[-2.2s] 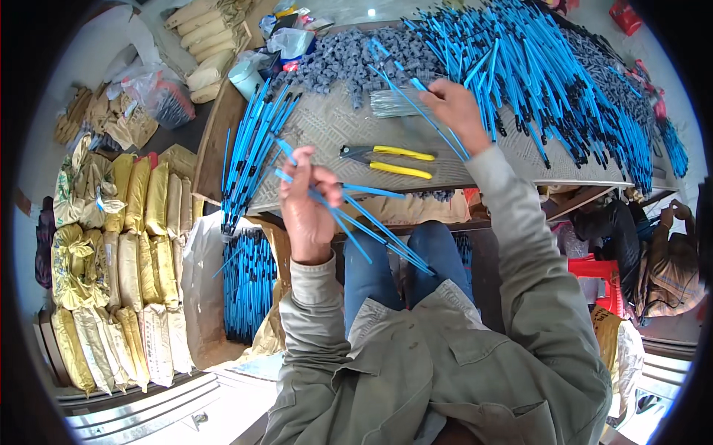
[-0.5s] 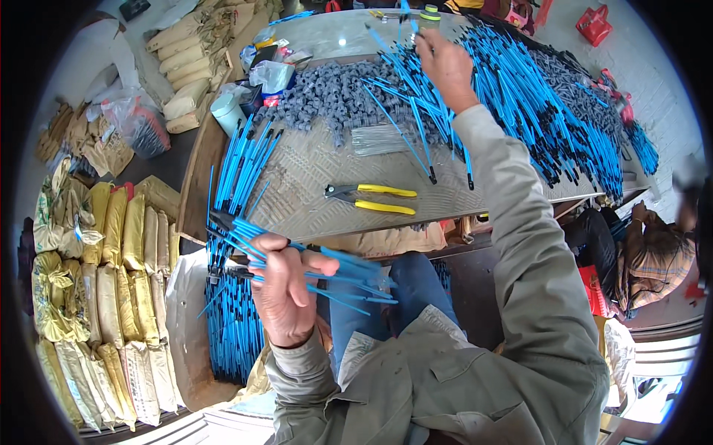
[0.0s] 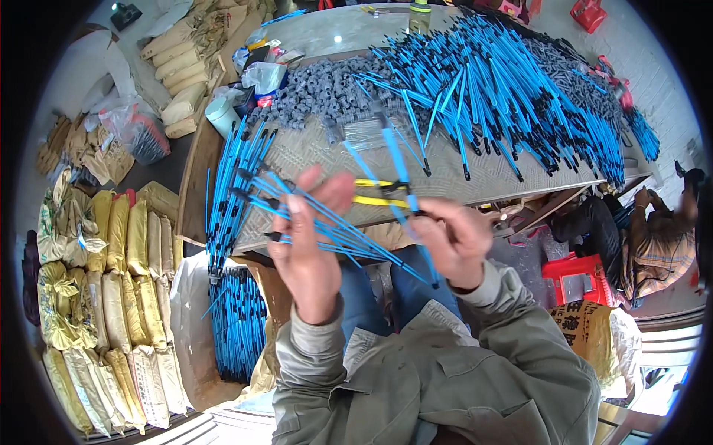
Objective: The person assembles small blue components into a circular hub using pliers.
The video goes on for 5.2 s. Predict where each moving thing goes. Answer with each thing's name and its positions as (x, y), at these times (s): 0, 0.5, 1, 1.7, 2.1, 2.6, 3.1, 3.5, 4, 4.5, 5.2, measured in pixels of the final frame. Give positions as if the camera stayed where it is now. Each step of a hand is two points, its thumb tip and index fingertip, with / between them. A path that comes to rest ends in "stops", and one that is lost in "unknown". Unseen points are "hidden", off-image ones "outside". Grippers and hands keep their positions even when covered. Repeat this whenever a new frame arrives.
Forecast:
bundle of blue ribs with black tips: (323, 231) (318, 247) (315, 252) (347, 230) (330, 221) (355, 213) (355, 243) (324, 262) (356, 254) (335, 261) (368, 281)
blue rib with black joints: hidden hidden hidden hidden (418, 17) (406, 162) hidden hidden hidden hidden hidden
left hand: (286, 196)/(308, 176) (270, 217)/(290, 202) (276, 211)/(298, 193) (337, 191)/(344, 201) (317, 194)/(318, 189) (334, 179)/(350, 166) (302, 199)/(315, 189) (277, 238)/(285, 217) (349, 229)/(360, 215) (325, 232)/(327, 218) (329, 252)/(329, 225)
right hand: (426, 216)/(420, 202) (397, 104)/(417, 101) (407, 122)/(411, 105) (468, 61)/(480, 59) (429, 28)/(438, 25) (438, 203)/(438, 188) (440, 167)/(451, 145) (421, 134)/(420, 120) (398, 271)/(401, 257) (419, 236)/(421, 227) (436, 142)/(446, 134)

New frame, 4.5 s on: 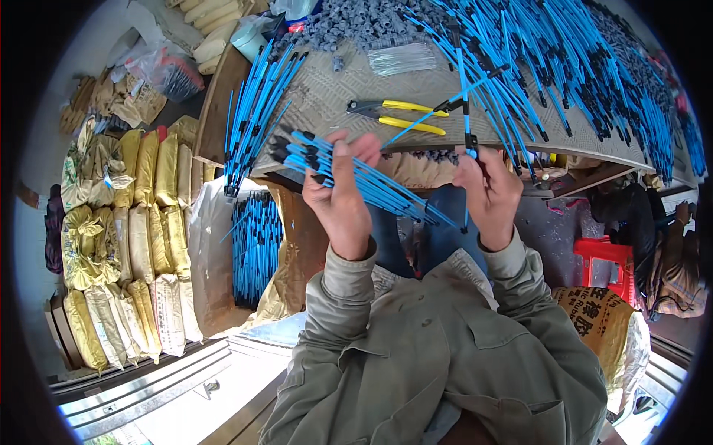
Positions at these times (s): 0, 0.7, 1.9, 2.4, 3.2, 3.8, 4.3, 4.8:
bundle of blue ribs with black tips: (354, 178) (387, 203) (371, 162) (371, 202) (365, 169) (425, 185) (436, 186) (323, 214)
blue rib with black joints: hidden hidden (494, 98) (476, 92) (371, 127) hidden hidden hidden
left hand: (344, 144)/(350, 130) (344, 163)/(350, 136) (356, 143)/(359, 135) (337, 177)/(359, 165) (376, 155)/(373, 142) (449, 208)/(450, 196) (461, 212)/(461, 201) (380, 278)/(387, 219)
right hand: (453, 164)/(456, 154) (484, 75)/(494, 69) (410, 173)/(420, 169) (486, 96)/(496, 98) (444, 196)/(449, 190) (429, 196)/(437, 180) (433, 192)/(438, 172) (401, 124)/(391, 102)

